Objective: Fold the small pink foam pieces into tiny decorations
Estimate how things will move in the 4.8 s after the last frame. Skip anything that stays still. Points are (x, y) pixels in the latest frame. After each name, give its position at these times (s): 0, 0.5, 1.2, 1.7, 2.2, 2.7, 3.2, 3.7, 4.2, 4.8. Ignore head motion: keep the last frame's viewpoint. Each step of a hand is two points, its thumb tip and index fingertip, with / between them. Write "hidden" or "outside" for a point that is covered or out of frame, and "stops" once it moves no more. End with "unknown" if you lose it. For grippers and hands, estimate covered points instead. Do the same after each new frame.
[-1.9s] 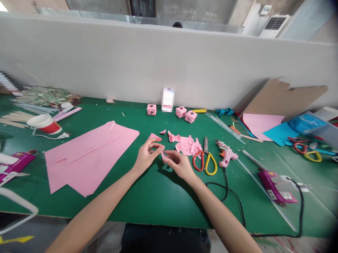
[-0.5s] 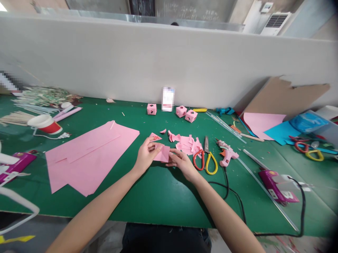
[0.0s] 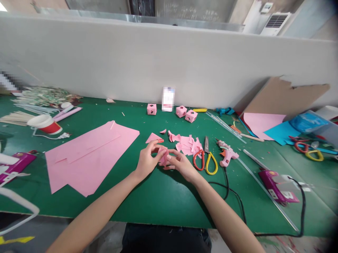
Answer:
small pink folded paper piece: (163, 156) (166, 153) (168, 153) (167, 153) (167, 156) (165, 155) (168, 154) (172, 152) stops
right hand: (167, 156)/(164, 152) (169, 155)/(167, 150) (173, 152)/(168, 148) (177, 148)/(167, 152) (165, 161)/(167, 157) (165, 163)/(166, 158) (169, 155)/(170, 159) (171, 151)/(171, 154) (171, 151)/(172, 156) (170, 152)/(173, 156)

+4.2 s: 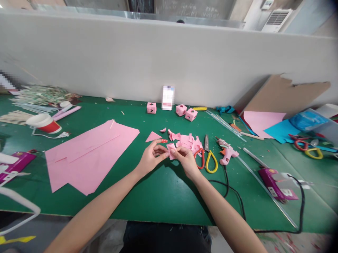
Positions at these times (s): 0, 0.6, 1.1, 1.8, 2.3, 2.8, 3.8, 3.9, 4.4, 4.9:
small pink folded paper piece: (172, 151) (171, 152) (171, 153) (170, 156) (169, 156) (170, 157) (170, 158) (170, 158) (166, 153) (166, 157)
left hand: (170, 154)/(166, 143) (170, 153)/(165, 142) (170, 153)/(163, 142) (169, 151)/(163, 141) (169, 150)/(162, 140) (170, 152)/(163, 140) (170, 153)/(164, 142) (170, 153)/(164, 142) (164, 147)/(158, 138) (168, 151)/(164, 141)
right hand: (171, 150)/(172, 155) (170, 151)/(173, 155) (171, 150)/(172, 153) (171, 151)/(172, 156) (171, 150)/(169, 148) (172, 150)/(171, 152) (171, 150)/(171, 153) (170, 150)/(171, 153) (168, 152)/(169, 154) (166, 155)/(168, 157)

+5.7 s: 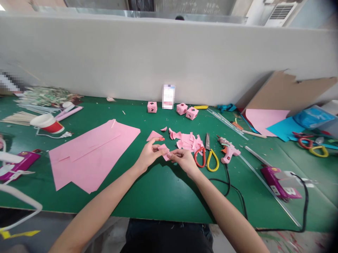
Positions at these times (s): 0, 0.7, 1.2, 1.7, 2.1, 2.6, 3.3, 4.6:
right hand: (167, 154)/(167, 156) (169, 153)/(168, 157) (170, 154)/(170, 159) (171, 155)/(171, 160) (173, 156)/(173, 162) (171, 156)/(173, 162) (173, 155)/(174, 163) (172, 154)/(177, 163)

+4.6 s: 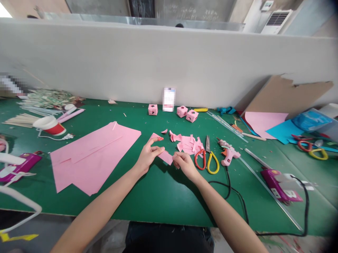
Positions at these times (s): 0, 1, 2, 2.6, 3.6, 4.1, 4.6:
small pink folded paper piece: (166, 157) (167, 148) (168, 153) (168, 149) (171, 147) (168, 148) (169, 152)
right hand: (173, 156)/(177, 165) (171, 152)/(172, 156) (170, 152)/(171, 152) (178, 148)/(176, 142) (173, 152)/(171, 149) stops

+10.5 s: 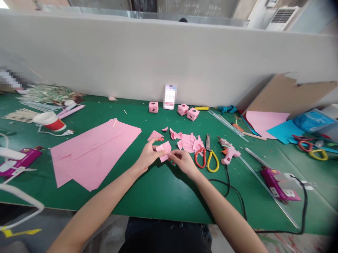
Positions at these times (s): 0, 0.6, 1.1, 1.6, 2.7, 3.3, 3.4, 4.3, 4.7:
right hand: (167, 153)/(167, 158) (166, 156)/(168, 160) (164, 157)/(165, 161) (177, 144)/(174, 150) (171, 153)/(171, 157) (172, 150)/(172, 152) stops

